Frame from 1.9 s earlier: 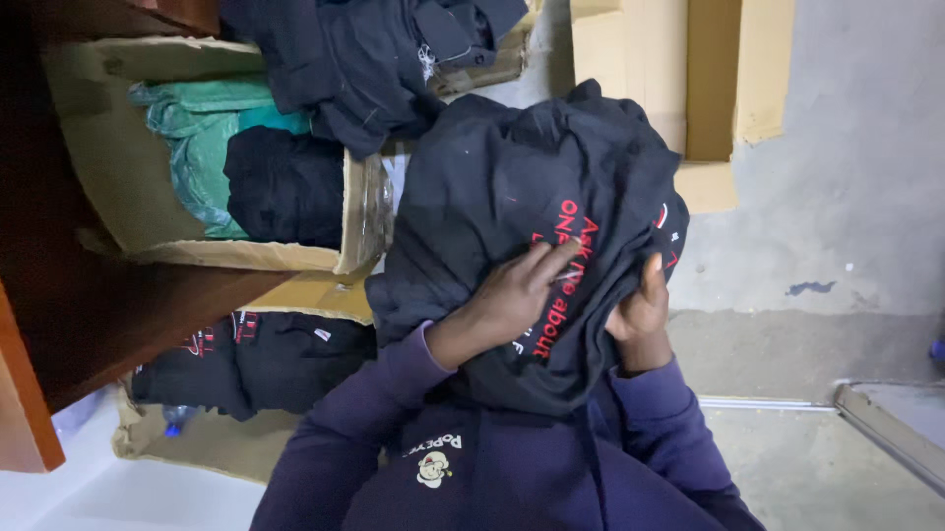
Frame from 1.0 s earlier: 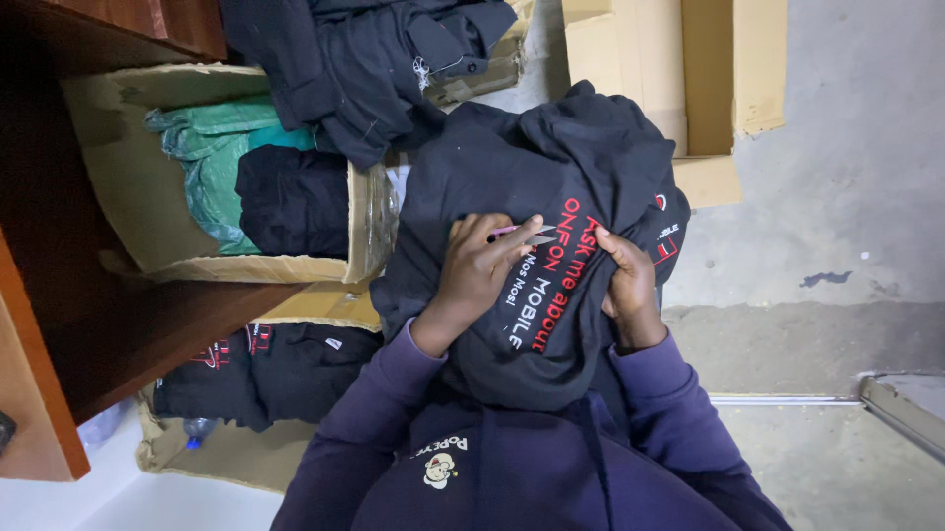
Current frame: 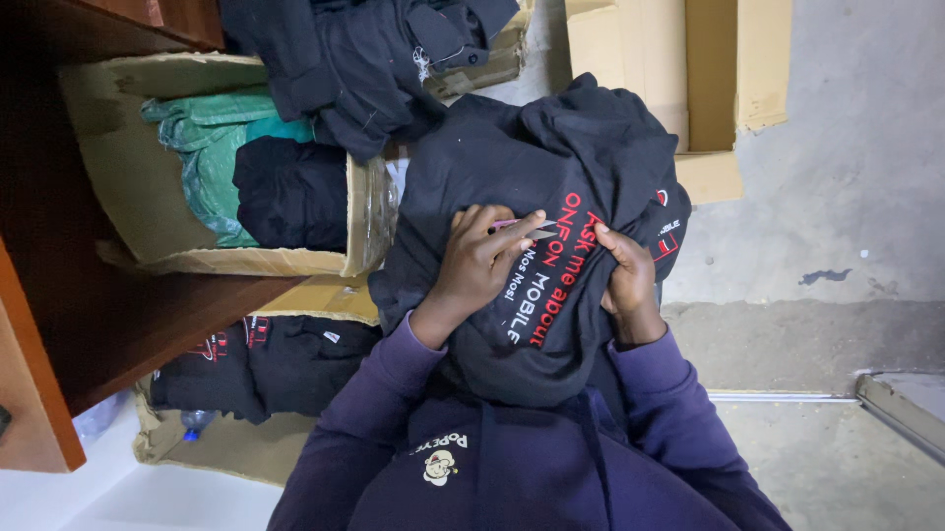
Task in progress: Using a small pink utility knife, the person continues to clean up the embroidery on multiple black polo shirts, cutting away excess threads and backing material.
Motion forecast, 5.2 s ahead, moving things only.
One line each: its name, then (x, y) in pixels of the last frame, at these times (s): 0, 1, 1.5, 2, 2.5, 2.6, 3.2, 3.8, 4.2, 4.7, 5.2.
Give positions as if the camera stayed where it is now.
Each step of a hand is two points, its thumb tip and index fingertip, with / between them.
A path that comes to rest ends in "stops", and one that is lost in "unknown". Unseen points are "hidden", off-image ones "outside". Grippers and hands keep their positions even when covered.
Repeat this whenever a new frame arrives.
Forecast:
small pink thread cutter: (523, 227) (528, 230) (523, 224) (527, 216) (526, 214) (527, 212) (528, 211) (526, 212) (523, 211) (527, 213) (541, 235)
left hand: (530, 251)/(546, 225) (528, 247)/(544, 230) (527, 243)/(542, 225) (531, 239)/(551, 213) (531, 240)/(551, 212) (530, 240)/(550, 212) (535, 235)/(552, 217) (533, 235)/(547, 212) (531, 235)/(544, 213) (536, 239)/(550, 213) (552, 258)/(567, 235)
right hand: (599, 248)/(602, 223) (602, 247)/(600, 225) (599, 249)/(598, 227) (582, 258)/(593, 220) (584, 259)/(598, 220) (584, 256)/(598, 216) (588, 260)/(597, 227) (586, 254)/(596, 215) (585, 255)/(598, 214) (623, 231)/(614, 211) (620, 217)/(637, 195)

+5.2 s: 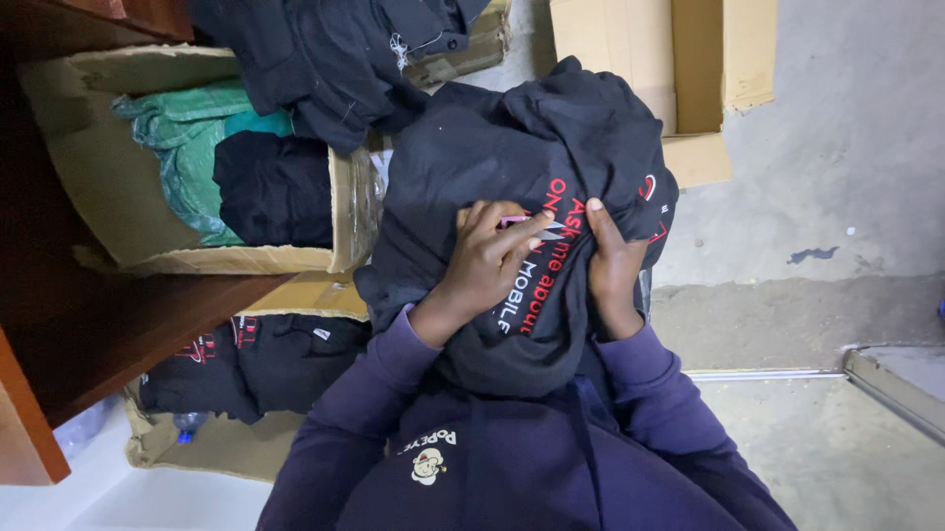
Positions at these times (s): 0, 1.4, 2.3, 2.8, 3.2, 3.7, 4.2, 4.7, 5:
small pink thread cutter: (527, 226) (528, 227) (531, 223) (531, 215) (532, 215) (536, 214) (537, 216) (540, 212) (517, 263)
left hand: (539, 249)/(554, 226) (538, 250)/(553, 228) (539, 244)/(553, 225) (539, 240)/(553, 213) (539, 239)/(553, 212) (539, 237)/(554, 210) (540, 233)/(553, 217) (533, 225)/(546, 206) (509, 281)/(519, 287)
right hand: (607, 205)/(624, 182) (608, 207)/(626, 182) (609, 206)/(626, 183) (606, 210)/(624, 186) (612, 212)/(631, 185) (610, 210)/(630, 183) (608, 211)/(625, 188) (608, 213)/(625, 185) (584, 257)/(585, 225)

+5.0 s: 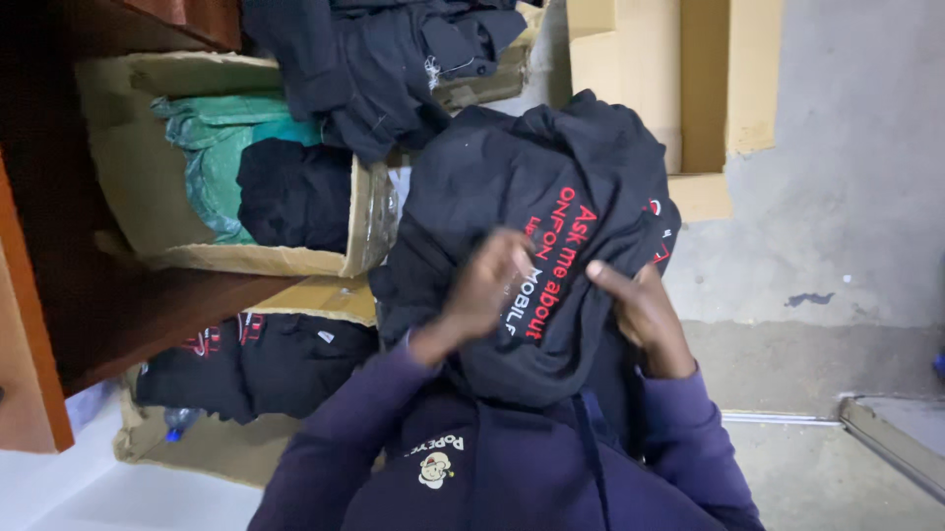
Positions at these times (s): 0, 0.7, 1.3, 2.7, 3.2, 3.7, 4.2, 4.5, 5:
small pink thread cutter: (524, 268) (515, 352) (444, 223) (433, 400) (471, 377) (524, 346) (494, 385) (495, 387) hidden
black embroidered polo shirt: (529, 243) (522, 252) (522, 250) (484, 285) (489, 287) (478, 249) (500, 248) (499, 250) (508, 242)
left hand: (516, 284)/(525, 292) (514, 383)/(554, 372) (435, 226)/(433, 184) (424, 394)/(462, 385) (403, 360)/(421, 344) (519, 340)/(552, 297) (492, 378)/(526, 348) (508, 395)/(543, 381) (429, 289)/(415, 266)
right hand: (588, 265)/(589, 238) (634, 269)/(632, 262) (627, 270)/(648, 263) (528, 302)/(527, 271) (554, 391)/(568, 319) (517, 357)/(541, 368) (564, 319)/(555, 316) (528, 300)/(523, 281) (549, 317)/(540, 290)

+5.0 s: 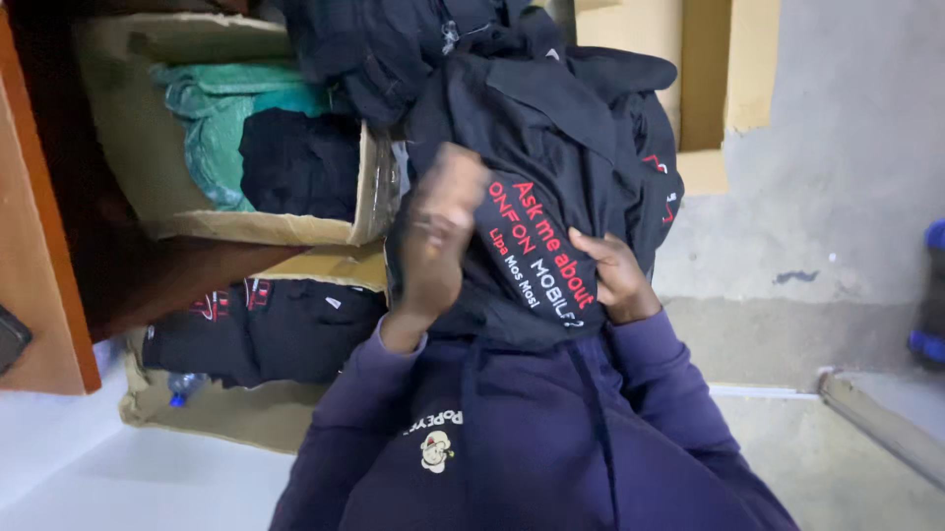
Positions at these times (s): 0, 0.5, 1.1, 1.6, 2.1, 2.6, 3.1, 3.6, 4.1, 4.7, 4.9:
small pink thread cutter: hidden hidden hidden (491, 238) (448, 324) (403, 338) (396, 235) (387, 73) outside outside outside
black embroidered polo shirt: (532, 207) (534, 216) (544, 219) (527, 231) (520, 251) (546, 273) (538, 236) (542, 251) (545, 239) (518, 278) (518, 278)
black embroidered polo shirt: hidden hidden hidden hidden hidden hidden hidden outside outside outside (488, 6)
left hand: (461, 239)/(449, 216) (482, 225)/(473, 177) (451, 254)/(463, 239) (495, 249)/(496, 206) (455, 328)/(462, 312) (434, 346)/(445, 324) (430, 242)/(426, 223) (401, 234)/(414, 259) outside (527, 214)/(536, 214) (472, 157)/(476, 147)
right hand: (569, 277)/(560, 252) (578, 239)/(563, 240) (619, 276)/(625, 280) (571, 300)/(580, 297) (617, 348)/(618, 327) (658, 393)/(650, 296) (678, 191)/(644, 206) (669, 274)/(701, 272) (531, 248)/(532, 199) (546, 108)/(530, 103) (537, 127)/(540, 116)

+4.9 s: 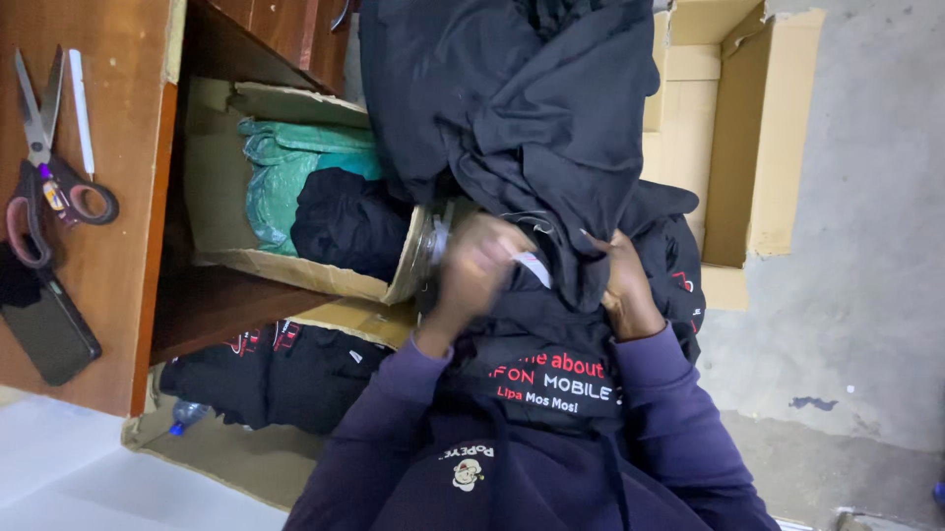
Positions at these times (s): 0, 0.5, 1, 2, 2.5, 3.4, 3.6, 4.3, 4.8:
small pink thread cutter: (414, 57) (376, 67) outside (620, 307) (557, 289) (474, 266) (440, 244) (324, 257) (365, 247)
black embroidered polo shirt: (546, 133) (532, 116) (592, 211) (602, 223) (646, 271) (572, 260) (495, 246) (547, 248) (566, 305)
left hand: (519, 254)/(523, 246) (408, 47)/(393, 83) outside (676, 362)/(699, 318) (502, 435)/(540, 406) (530, 287)/(518, 272) (480, 279)/(473, 268) (378, 268)/(357, 229) (382, 259)/(359, 250)
right hand: (576, 231)/(577, 220) (575, 209)/(568, 203) (695, 386)/(693, 398) (629, 235)/(571, 223) (684, 221)/(719, 197) (617, 296)/(648, 277) (585, 288)/(590, 208) (747, 264)/(734, 290) (646, 398)/(638, 387)

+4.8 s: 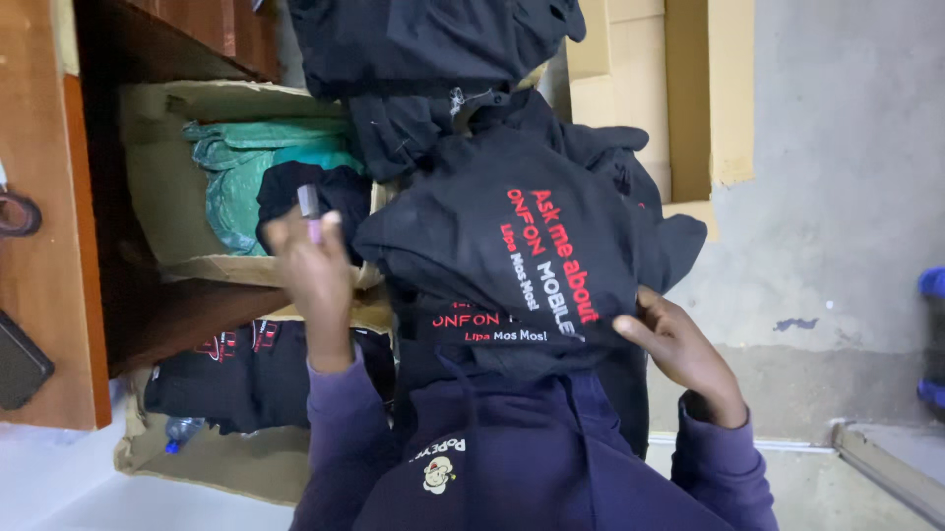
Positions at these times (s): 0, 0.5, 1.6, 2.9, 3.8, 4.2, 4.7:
small pink thread cutter: (312, 217) (522, 278) (550, 316) (552, 316) (556, 314) (563, 308) (560, 305)
left hand: (332, 226)/(307, 221) (536, 288)/(531, 247) (565, 327)/(563, 307) (563, 328)/(564, 308) (568, 327)/(568, 308) (562, 322)/(568, 312) (563, 318)/(569, 306)
right hand: (616, 323)/(609, 315) (602, 255)/(612, 263) (581, 270)/(587, 275) stops

